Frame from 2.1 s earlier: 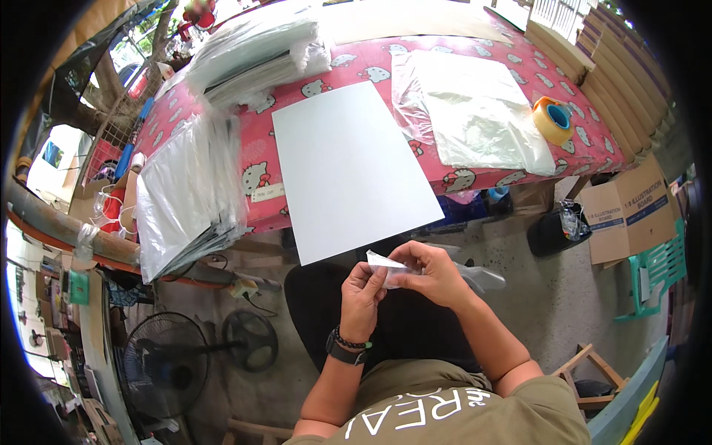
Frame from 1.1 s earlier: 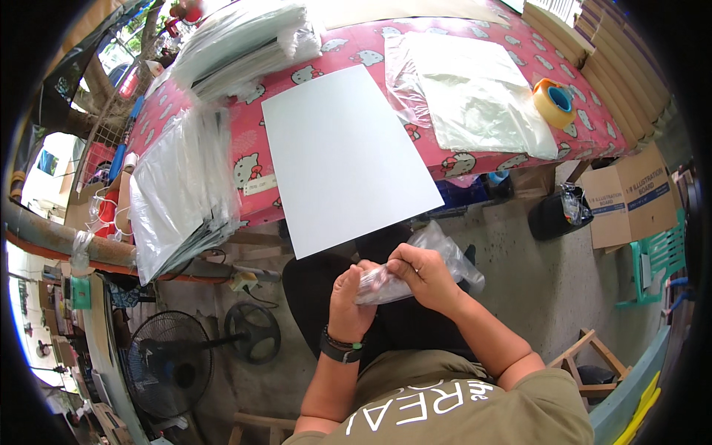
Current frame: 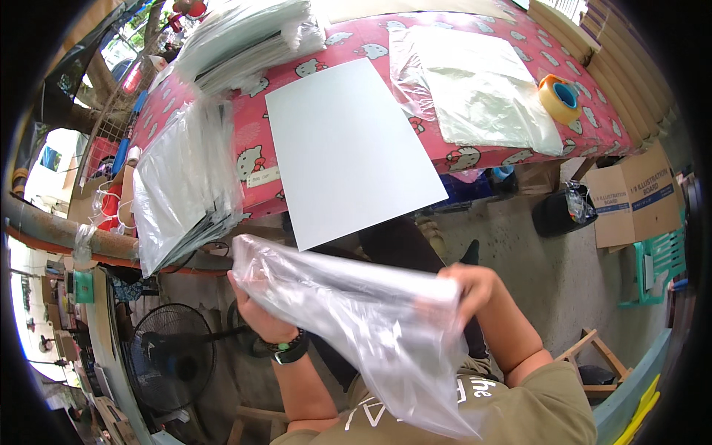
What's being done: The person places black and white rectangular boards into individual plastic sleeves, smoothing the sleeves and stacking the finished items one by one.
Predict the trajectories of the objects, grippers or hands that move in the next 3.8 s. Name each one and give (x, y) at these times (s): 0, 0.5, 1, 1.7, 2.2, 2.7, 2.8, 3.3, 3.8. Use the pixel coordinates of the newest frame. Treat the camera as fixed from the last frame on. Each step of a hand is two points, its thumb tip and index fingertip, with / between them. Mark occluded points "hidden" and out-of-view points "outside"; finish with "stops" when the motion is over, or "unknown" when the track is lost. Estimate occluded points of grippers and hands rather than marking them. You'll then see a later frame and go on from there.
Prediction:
black and white board: (350, 149) (350, 149) (350, 149) (346, 153) (355, 194) (358, 228) (355, 227) (357, 244) (328, 145)
clear plastic sleeve: (367, 323) (356, 308) (357, 295) (365, 246) (382, 283) (382, 306) (382, 305) (374, 296) (323, 116)
left hand: (239, 274)/(276, 252) (248, 292)/(266, 276) (261, 301)/(254, 288) (291, 258)/(284, 244) (303, 299)/(299, 299) (294, 299)/(284, 276) (297, 302)/(287, 281) (274, 270)/(270, 247) (198, 173)/(192, 163)
right hand: (469, 318)/(451, 319) (459, 326)/(435, 320) (468, 286)/(444, 270) (441, 222)/(439, 201) (460, 256)/(461, 253) (459, 267)/(460, 257) (459, 272)/(459, 262) (448, 229)/(439, 207) (460, 72)/(442, 60)

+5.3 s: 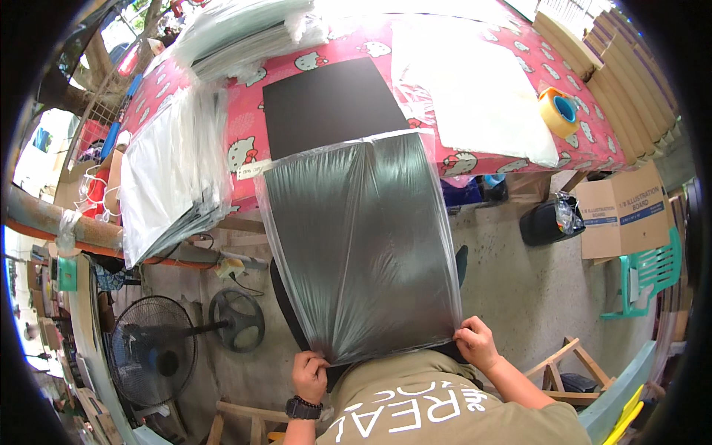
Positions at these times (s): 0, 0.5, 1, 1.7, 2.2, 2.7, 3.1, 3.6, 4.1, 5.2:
black and white board: (362, 245) (357, 239) (360, 228) (261, 181) (151, 185) (143, 190) (147, 187) (161, 178) (161, 178) hidden
clear plastic sleeve: (362, 243) (357, 235) (360, 225) (268, 172) (159, 179) (151, 185) (154, 182) (168, 174) (168, 174) hidden
left hand: (321, 364)/(324, 363) (323, 320)/(316, 314) (307, 329)/(307, 328) (250, 263)/(250, 252) (173, 220)/(185, 218) (195, 195)/(163, 200) (206, 179)/(203, 182) (207, 189)/(198, 182) (332, 258)/(320, 247) (485, 319)/(482, 310)
right hand: (461, 338)/(459, 336) (442, 303)/(440, 290) (443, 307)/(438, 306) (361, 346)/(356, 345) (374, 334)/(369, 327) (376, 328)/(370, 321) (376, 326)/(372, 320) (400, 277)/(398, 271) (409, 269)/(426, 228) (426, 278)/(470, 247)

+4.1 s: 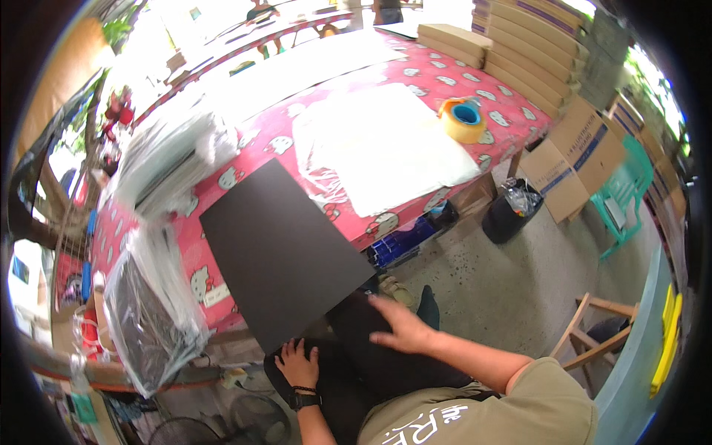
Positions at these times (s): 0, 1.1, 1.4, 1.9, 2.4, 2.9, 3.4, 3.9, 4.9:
left hand: (313, 348)/(300, 342) (474, 339)/(469, 332) (503, 371)/(501, 363) (517, 408)/(518, 401) (510, 394)/(511, 387) (493, 360)/(492, 351) (479, 346)/(478, 337) (471, 341)/(469, 332) (461, 336)/(461, 326)
right hand: (376, 335)/(375, 297) (401, 333)/(430, 287) (404, 331)/(434, 286) (407, 336)/(439, 291) (407, 339)/(437, 293) (412, 338)/(443, 294) (414, 336)/(444, 293) (412, 335)/(440, 291) (419, 334)/(444, 292)

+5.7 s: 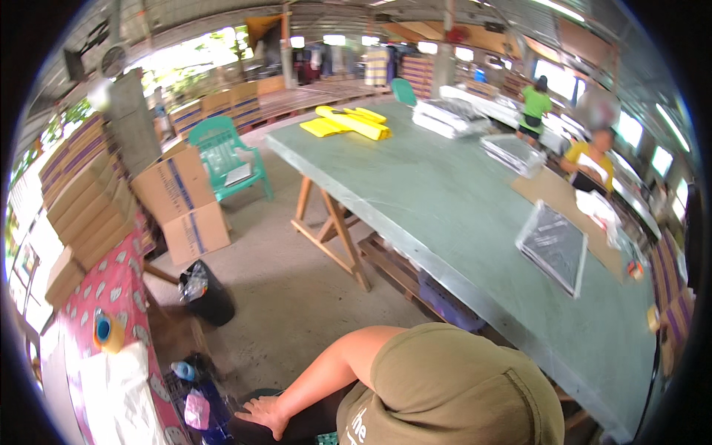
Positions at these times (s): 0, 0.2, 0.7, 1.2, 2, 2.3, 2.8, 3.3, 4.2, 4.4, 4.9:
clear plastic sleeve: hidden hidden hidden (122, 407) (163, 431) (213, 432) outside outside outside outside outside
left hand: (277, 413)/(269, 409) outside outside outside outside outside outside outside outside outside outside
right hand: (281, 440)/(238, 415) outside outside (157, 436)/(154, 432) (189, 441)/(188, 443) outside outside outside outside outside outside

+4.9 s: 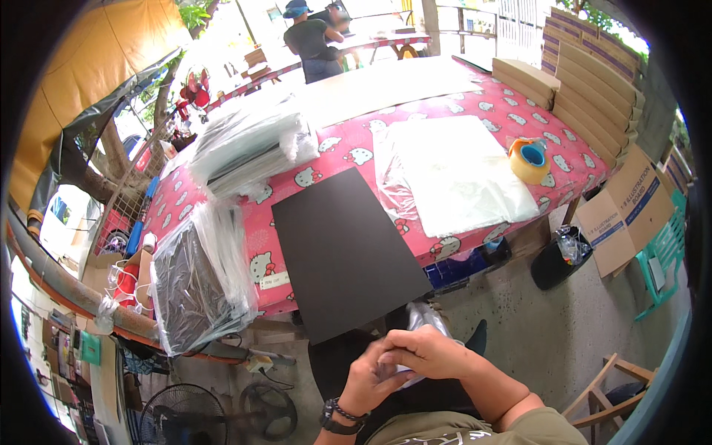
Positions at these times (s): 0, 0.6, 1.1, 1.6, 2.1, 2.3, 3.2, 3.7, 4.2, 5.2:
black and white board: (346, 254) (346, 254) (346, 254) (346, 254) (347, 256) (348, 258) (355, 284) (355, 279) (365, 304) (382, 344)
clear plastic sleeve: (423, 332) (441, 349) (423, 337) (387, 348) (373, 326) (375, 326) (389, 365) (377, 343) (385, 358) (356, 292)
left hand: (409, 378)/(398, 357) (344, 384)/(375, 381) (317, 390)/(353, 375) (306, 375)/(302, 352) (307, 348)/(301, 332) (309, 353)/(305, 333) (321, 381)/(313, 374) (307, 361)/(302, 344) (314, 363)/(308, 346) (313, 346)/(305, 327)
right hand: (388, 359)/(388, 352) (496, 275)/(472, 265) (481, 294)/(461, 291) (454, 318)/(445, 305) (431, 299)/(430, 279) (427, 301)/(428, 282) (447, 336)/(446, 335) (438, 309)/(437, 308) (437, 311)/(435, 310) (432, 304)/(431, 285)

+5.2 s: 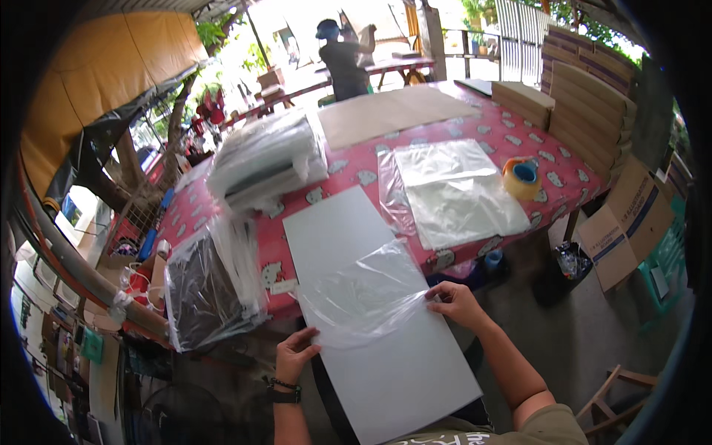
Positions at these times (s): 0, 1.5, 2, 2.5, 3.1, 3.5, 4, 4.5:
black and white board: (384, 345) (384, 341) (383, 338) (382, 339) (289, 320) (216, 302) (205, 283) (212, 282)
clear plastic sleeve: (362, 295) (376, 309) (383, 336) (381, 336) (285, 317) (214, 297) (210, 279) (219, 278)
left hand: (319, 344)/(313, 326) (320, 378)/(326, 367) (345, 437)/(347, 434) (355, 415)/(358, 413) (264, 394)/(263, 390) (260, 344)/(228, 327) (246, 309)/(236, 302) (294, 341)/(286, 337)
right hand: (431, 308)/(430, 291) (463, 339)/(460, 333) (481, 405)/(476, 402) (457, 384)/(452, 377) (376, 367)/(370, 355) (271, 327)/(273, 318) (382, 376)/(372, 373) (465, 206)/(471, 200)

